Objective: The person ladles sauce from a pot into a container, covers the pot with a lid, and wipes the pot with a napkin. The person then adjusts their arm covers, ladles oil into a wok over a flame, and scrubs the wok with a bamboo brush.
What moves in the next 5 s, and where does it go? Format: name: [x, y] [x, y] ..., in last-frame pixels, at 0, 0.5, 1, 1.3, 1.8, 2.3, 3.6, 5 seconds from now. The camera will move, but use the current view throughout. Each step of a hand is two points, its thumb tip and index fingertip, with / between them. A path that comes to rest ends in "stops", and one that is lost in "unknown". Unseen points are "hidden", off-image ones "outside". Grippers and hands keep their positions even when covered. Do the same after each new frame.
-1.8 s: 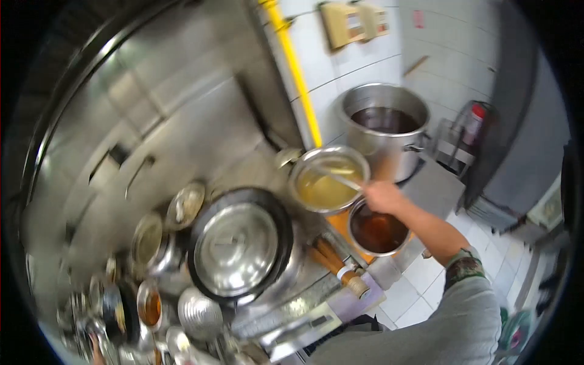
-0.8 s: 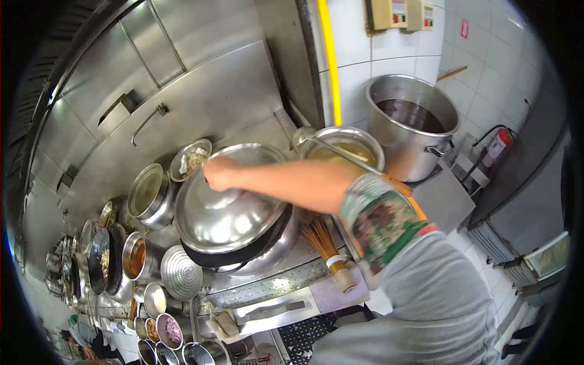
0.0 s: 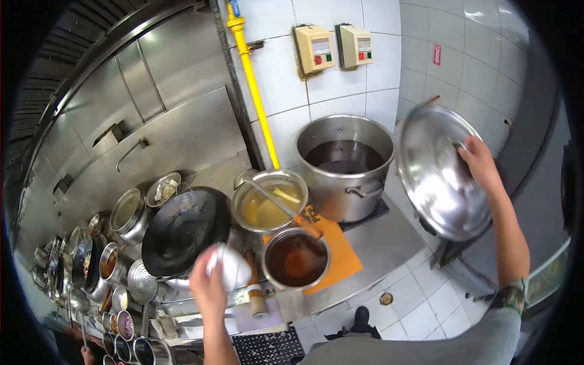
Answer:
steel pot lid: [444, 172] [469, 181] [455, 177] [454, 167] [453, 172] [438, 138] [346, 147] [346, 147]
white paper napkin: [230, 267] [304, 130] [359, 108] [414, 126] [320, 107] [385, 156] [378, 143] [353, 156]
left hand: [217, 266]/[215, 252] [301, 142]/[298, 142] [350, 120]/[357, 116] [392, 151]/[402, 151] [291, 128]/[294, 123] [363, 186]/[362, 173] [356, 172]/[349, 167] [350, 256]/[349, 253]
right hand: [462, 149]/[466, 145] [485, 167]/[487, 164] [469, 162]/[471, 159] [467, 155]/[467, 151] [464, 159]/[464, 156] [448, 119]/[445, 115] [370, 167]/[357, 155] [338, 166]/[340, 165]

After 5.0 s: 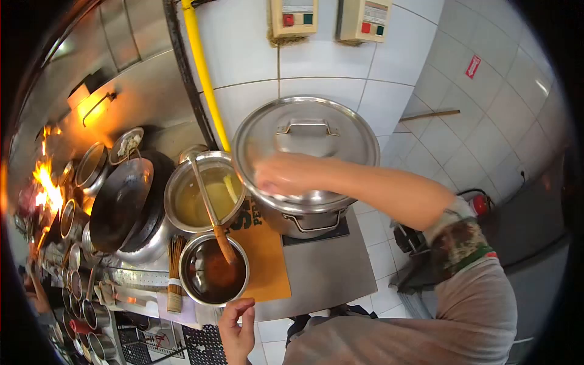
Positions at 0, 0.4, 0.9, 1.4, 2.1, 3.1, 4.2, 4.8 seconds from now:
white paper napkin: [276, 194] [352, 158] outside outside stops
left hand: [249, 309]/[250, 304] outside/[272, 361] outside unknown
right hand: [269, 187]/[274, 186] [363, 181]/[367, 178] outside outside outside outside outside outside

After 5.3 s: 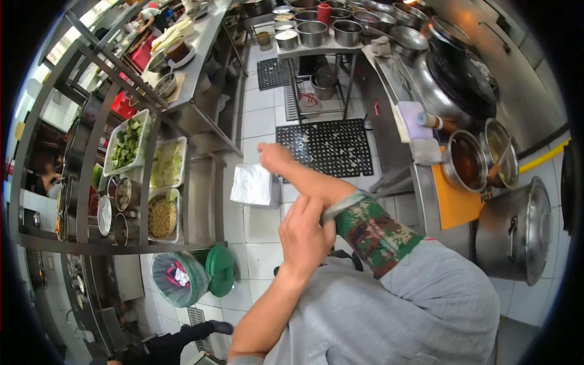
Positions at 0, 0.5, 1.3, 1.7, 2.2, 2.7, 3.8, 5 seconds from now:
left hand: [326, 215]/[325, 208] [348, 207]/[347, 203] [296, 264]/[290, 258] [260, 285]/[249, 279] [260, 301]/[250, 290] [322, 257]/[320, 250] [441, 249]/[438, 240] [287, 218]/[286, 203]
right hand: [264, 153]/[263, 151] [299, 207]/[301, 206] [250, 94]/[249, 97] [218, 107]/[210, 111] [189, 116]/[185, 118] [285, 198]/[287, 197] [329, 169]/[330, 170] [372, 53]/[360, 52]

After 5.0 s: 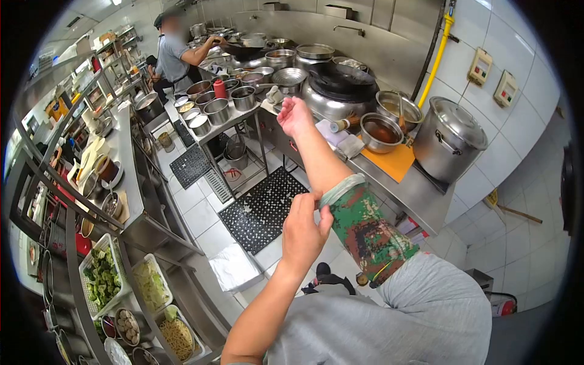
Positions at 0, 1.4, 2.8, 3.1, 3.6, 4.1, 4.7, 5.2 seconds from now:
left hand: [324, 205]/[319, 194] [356, 186]/[351, 182] [373, 185]/[369, 186] [380, 175]/[370, 188] [290, 180]/[274, 165] [253, 302]/[255, 306] [254, 265]/[263, 272] [229, 219]/[233, 224]
right hand: [293, 97]/[287, 100] [289, 202]/[288, 201] [303, 228]/[304, 228] [293, 228]/[293, 227] [243, 136]/[237, 139] [313, 200]/[320, 199] [305, 176]/[308, 178] [322, 188]/[326, 193]

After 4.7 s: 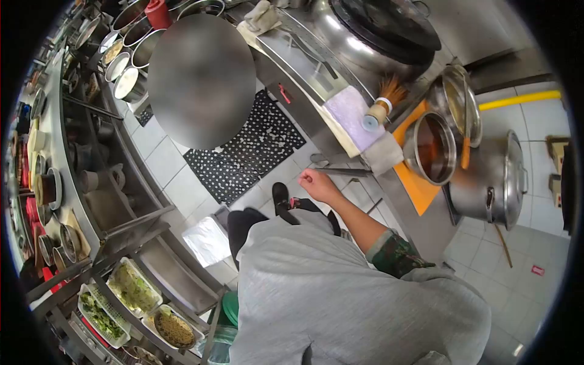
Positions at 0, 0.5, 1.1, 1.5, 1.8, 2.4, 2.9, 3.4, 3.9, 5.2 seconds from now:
steel ladle with wooden handle: [466, 117] [466, 117] [466, 117] [466, 117] [466, 117] [463, 21] outside outside outside [387, 33]
left hand: [238, 288]/[247, 287] [198, 223]/[204, 224] [248, 108]/[251, 109] outside [376, 10]/[368, 4] outside outside outside [378, 13]/[398, 14] [461, 40]/[456, 34]
right hand: [303, 182]/[306, 182] [323, 192]/[328, 198] [293, 102]/[292, 102] [281, 108]/[283, 111] [452, 103]/[461, 105] [454, 26]/[456, 30] outside outside outside outside/[450, 0]

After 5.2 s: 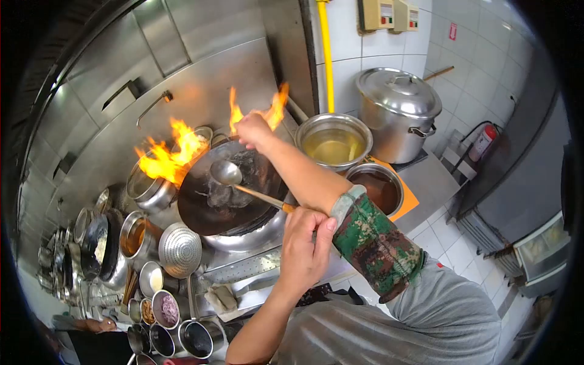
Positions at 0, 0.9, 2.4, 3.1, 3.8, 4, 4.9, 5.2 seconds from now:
steel ladle with wooden handle: [260, 196] [260, 196] [153, 180] [150, 182] [234, 164] [267, 150] [318, 147] [318, 147]
folded beige cloth: [221, 299] [221, 299] [221, 299] [221, 299] [223, 299] [220, 298] [299, 257] [240, 272]
left hand: [330, 222]/[321, 221] [310, 233]/[304, 220] [187, 309]/[182, 302] [186, 313]/[179, 307] [221, 292]/[215, 294] [221, 294]/[217, 296] [296, 266]/[293, 254] [243, 274]/[236, 267]
right hand: [234, 126]/[237, 131] [257, 123]/[261, 131] [142, 189]/[143, 188] [142, 189]/[143, 189] [246, 185]/[245, 177] [310, 181]/[301, 161] [336, 247]/[335, 229] [337, 242]/[331, 224]

